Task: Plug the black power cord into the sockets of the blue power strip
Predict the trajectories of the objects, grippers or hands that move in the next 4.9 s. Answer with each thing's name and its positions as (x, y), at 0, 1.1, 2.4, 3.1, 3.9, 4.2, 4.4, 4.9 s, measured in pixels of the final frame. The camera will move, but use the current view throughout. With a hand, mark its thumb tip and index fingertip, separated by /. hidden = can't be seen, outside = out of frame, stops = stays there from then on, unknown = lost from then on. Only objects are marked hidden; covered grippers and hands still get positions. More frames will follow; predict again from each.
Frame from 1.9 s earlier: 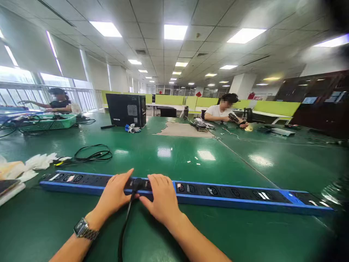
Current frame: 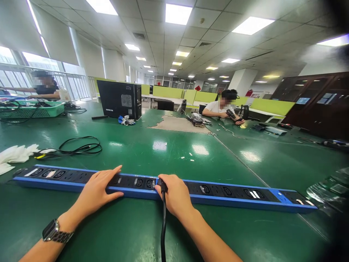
black power cord with plug: (162, 186) (164, 190) (122, 181) (121, 185) (202, 190) (203, 187) (205, 188) (203, 180)
left hand: (122, 191)/(122, 166) (158, 189)/(167, 182) (126, 181)/(129, 172) (119, 188)/(122, 167) (125, 190)/(125, 171) stops
right hand: (159, 186)/(157, 180) (167, 194)/(169, 176) (154, 200)/(161, 181) (118, 190)/(122, 177) (194, 186)/(193, 180) (194, 184)/(194, 179) (195, 184)/(194, 180) (193, 176)/(193, 182)

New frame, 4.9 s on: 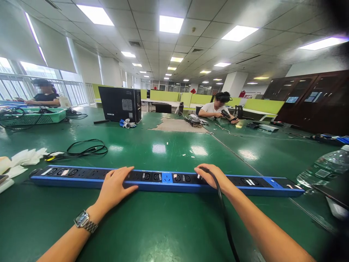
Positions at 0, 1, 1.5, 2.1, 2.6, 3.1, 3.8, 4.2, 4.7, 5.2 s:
black power cord with plug: (204, 170) (201, 177) (200, 181) (205, 184) (188, 155) (168, 176) (175, 170) (205, 176) (201, 180) (205, 183)
left hand: (136, 184)/(134, 168) (135, 186)/(135, 169) (156, 181)/(156, 167) (200, 182)/(206, 175) (192, 155)/(192, 147) (171, 177)/(174, 168) (161, 188)/(162, 168) (163, 187)/(163, 169) (163, 187)/(163, 169) (202, 186)/(205, 175)
right hand: (195, 168)/(196, 174) (193, 175)/(192, 172) (194, 178)/(193, 172) (200, 189)/(203, 174) (195, 189)/(202, 173) (194, 188)/(202, 173) (168, 166)/(169, 162) (198, 173)/(198, 171) (194, 180)/(194, 174) (200, 186)/(204, 174)

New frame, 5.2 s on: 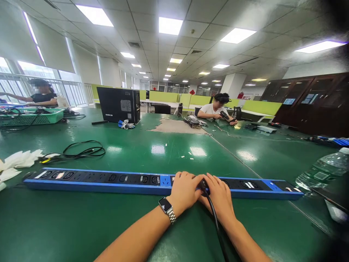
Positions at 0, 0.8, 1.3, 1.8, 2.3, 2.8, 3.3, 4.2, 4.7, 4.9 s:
black power cord with plug: (204, 186) (162, 178) (166, 183) (202, 175) (202, 181) (202, 184) (202, 181) (127, 180) (131, 179) (131, 179)
left hand: (201, 190)/(203, 178) (165, 180)/(166, 170) (159, 187)/(164, 166) (165, 191)/(162, 166) (165, 190)/(162, 168) (183, 193)/(184, 176) (200, 179)/(206, 173) (136, 178)/(140, 170) (135, 187)/(132, 162) (133, 187)/(132, 165)
right hand: (199, 189)/(203, 176) (192, 191)/(203, 176) (160, 186)/(163, 170) (194, 171)/(196, 166) (195, 179)/(196, 174) (194, 187)/(202, 172) (196, 190)/(202, 176) (192, 191)/(203, 176) (186, 191)/(191, 178) (150, 190)/(152, 179)

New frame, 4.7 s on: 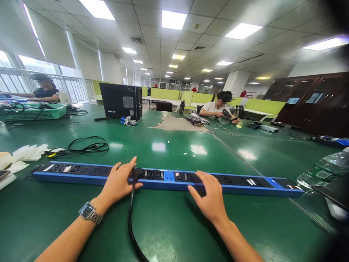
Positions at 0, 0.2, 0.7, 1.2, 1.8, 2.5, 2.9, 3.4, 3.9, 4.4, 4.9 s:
black power cord with plug: (136, 173) (136, 173) (168, 158) (204, 177) (206, 178) (204, 181) (208, 184) (176, 154) (171, 177) stops
left hand: (140, 181)/(138, 158) (138, 182)/(137, 161) (138, 183)/(136, 162) (139, 182)/(137, 162) (139, 182)/(137, 163) (177, 188)/(178, 173) (204, 184)/(206, 176) (180, 154)/(180, 145) (170, 178)/(177, 170) (173, 182)/(174, 166) (173, 180)/(174, 170)
right hand: (190, 186)/(195, 175) (155, 185)/(157, 174) (165, 161)/(169, 152) (202, 177)/(201, 171) (202, 178)/(200, 171) (200, 182)/(200, 173) (201, 187)/(206, 175) (197, 188)/(205, 175) stops

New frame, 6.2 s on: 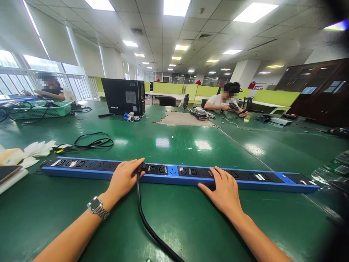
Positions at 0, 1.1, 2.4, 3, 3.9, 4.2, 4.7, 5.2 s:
black power cord with plug: (140, 170) (180, 170) (174, 171) (162, 152) (140, 169) (139, 170) (139, 168) (213, 171)
left hand: (144, 172)/(144, 158) (145, 177)/(140, 153) (167, 178)/(168, 163) (167, 153)/(165, 144) (145, 169)/(148, 161) (146, 177)/(144, 156) (135, 173)/(137, 157) (143, 176)/(137, 159)
right hand: (201, 182)/(211, 169) (175, 169)/(175, 164) (178, 180)/(184, 165) (176, 180)/(184, 164) (176, 180)/(184, 165) (177, 179)/(184, 164) (134, 166)/(134, 161) (203, 167)/(204, 163)

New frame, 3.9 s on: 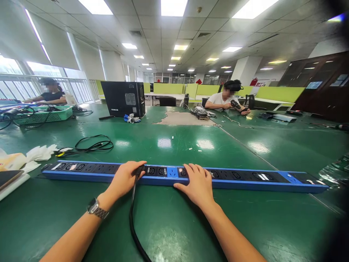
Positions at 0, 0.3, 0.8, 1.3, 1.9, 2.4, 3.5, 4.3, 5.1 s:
black power cord with plug: (139, 171) (138, 173) (137, 171) (212, 171) (208, 175) (208, 176) (171, 171) (173, 172) (208, 172)
left hand: (144, 171)/(147, 163) (145, 179)/(142, 158) (134, 175)/(136, 160) (142, 179)/(136, 161) (141, 179)/(136, 162) (204, 181)/(206, 166) (168, 172)/(176, 163) (166, 181)/(164, 158) (168, 181)/(165, 159)
right hand: (176, 182)/(184, 166) (177, 181)/(183, 165) (132, 168)/(132, 164) (203, 168)/(204, 163) (200, 173)/(200, 168) (205, 180)/(210, 167) (201, 182)/(210, 167) (170, 175)/(172, 163) (203, 172)/(202, 166)

